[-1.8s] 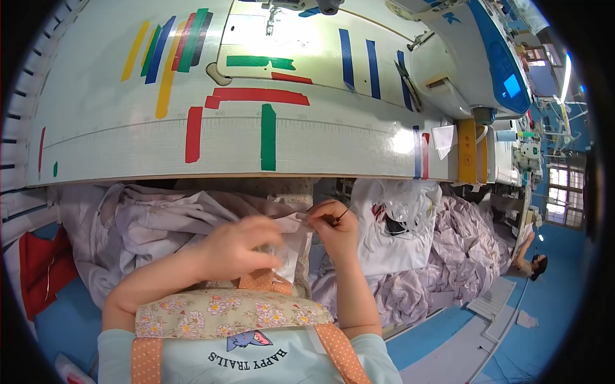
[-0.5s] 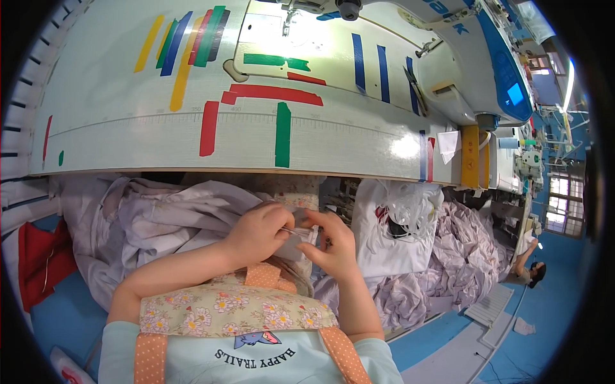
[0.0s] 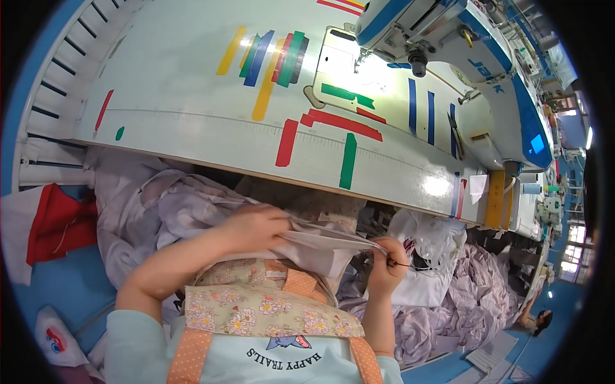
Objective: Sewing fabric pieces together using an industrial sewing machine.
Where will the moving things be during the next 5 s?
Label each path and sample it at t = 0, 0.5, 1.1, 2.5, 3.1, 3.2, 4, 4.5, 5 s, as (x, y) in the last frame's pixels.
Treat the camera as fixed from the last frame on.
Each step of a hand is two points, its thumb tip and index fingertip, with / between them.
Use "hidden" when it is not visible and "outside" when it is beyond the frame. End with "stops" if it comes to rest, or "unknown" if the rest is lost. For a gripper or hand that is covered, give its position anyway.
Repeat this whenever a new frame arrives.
pale lilac fabric piece: (274, 230) (259, 218) (288, 249) (260, 228) (256, 228) (256, 228) (248, 227) (248, 229) (355, 262)
thin black-handled awl: (397, 263) (423, 262) (413, 302) (411, 267) (410, 263) (410, 263) (410, 261) (413, 256) (464, 279)
left hand: (280, 241)/(277, 232) (182, 238)/(180, 229) (303, 244)/(314, 230) (223, 229)/(220, 225) (229, 250)/(227, 241) (229, 249)/(226, 241) (219, 251)/(219, 246) (198, 239)/(194, 237) (225, 219)/(231, 219)
right hand: (373, 248)/(375, 244) (417, 249)/(420, 248) (401, 285)/(403, 285) (402, 254)/(403, 252) (403, 251)/(403, 248) (402, 250)/(403, 248) (401, 248)/(402, 246) (402, 244)/(404, 239) (478, 260)/(477, 258)

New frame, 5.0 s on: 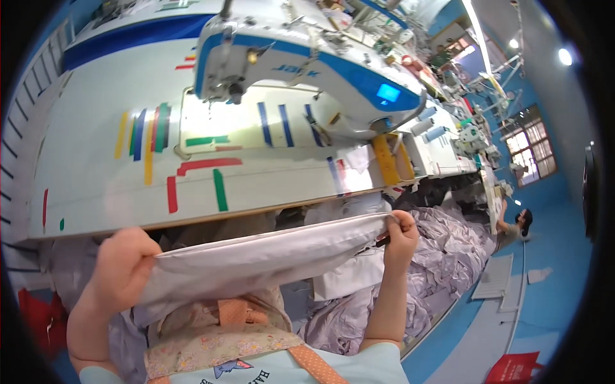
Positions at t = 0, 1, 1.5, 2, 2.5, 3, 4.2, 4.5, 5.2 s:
pale lilac fabric piece: (255, 264) (228, 232) (216, 239) (213, 243) (196, 239) (189, 247) (197, 258) (199, 265) (131, 262)
thin black-handled awl: (386, 239) (372, 194) (366, 176) (370, 175) hidden hidden hidden hidden hidden
left hand: (146, 262)/(149, 260) (170, 214)/(185, 209) (170, 214)/(195, 207) (174, 216)/(196, 204) (176, 217)/(197, 201) (178, 215)/(195, 201) (191, 240)/(194, 229) (191, 254)/(189, 248) unknown
right hand: (390, 217)/(389, 215) (349, 183)/(355, 182) (353, 183)/(359, 183) (354, 184)/(361, 183) (251, 236)/(230, 208) (244, 234)/(224, 209) (232, 232)/(224, 209) (236, 235)/(228, 214) (279, 204)/(278, 182)

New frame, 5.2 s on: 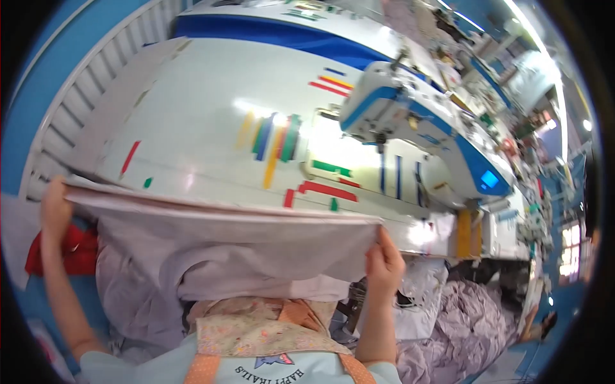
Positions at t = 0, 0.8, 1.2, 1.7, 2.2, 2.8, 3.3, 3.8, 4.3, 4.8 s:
pale lilac fabric piece: (221, 250) (295, 230) (280, 220) (275, 218) (270, 221) (277, 225) (291, 212) (286, 213) stops
small cream fabric label: hidden hidden (477, 228) (330, 179) (330, 189) (327, 184) (332, 165) (335, 167) (339, 169) (341, 173)
left hand: (66, 189)/(65, 183) (306, 174)/(307, 171) (317, 181)/(316, 175) (312, 185)/(316, 181) (316, 190)/(311, 186) (315, 179)/(317, 176) (319, 158)/(324, 156) (320, 164)/(326, 159) stops
right hand: (373, 246)/(379, 226) (414, 248)/(412, 238) (475, 240)/(478, 238) (339, 193)/(338, 183) (342, 197)/(338, 189) (344, 193)/(337, 184) (345, 169)/(343, 167) (355, 185)/(357, 184) (360, 182)/(364, 181) (359, 185)/(367, 185)

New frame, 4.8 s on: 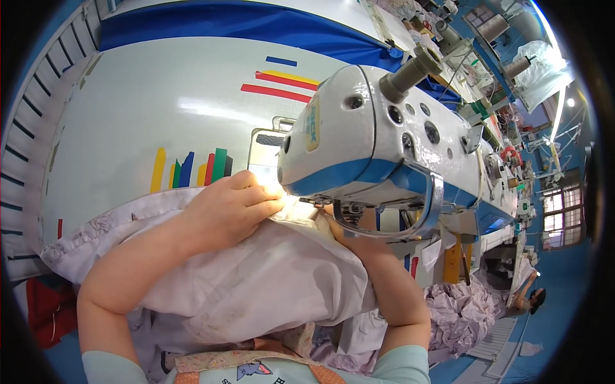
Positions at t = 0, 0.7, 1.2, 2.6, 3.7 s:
pale lilac fabric piece: (240, 278) (223, 305) (238, 341) (235, 341) (245, 305)
small cream fabric label: (299, 209) (281, 250) hidden hidden hidden
left hand: (262, 217)/(278, 208) (251, 258)/(259, 252) (242, 354)/(243, 348) (237, 344)/(229, 340) (253, 242)/(260, 236)
right hand: (325, 212)/(335, 210) (303, 285)/(300, 257) (300, 354)/(290, 349) (295, 351)/(302, 356) (320, 249)/(303, 241)

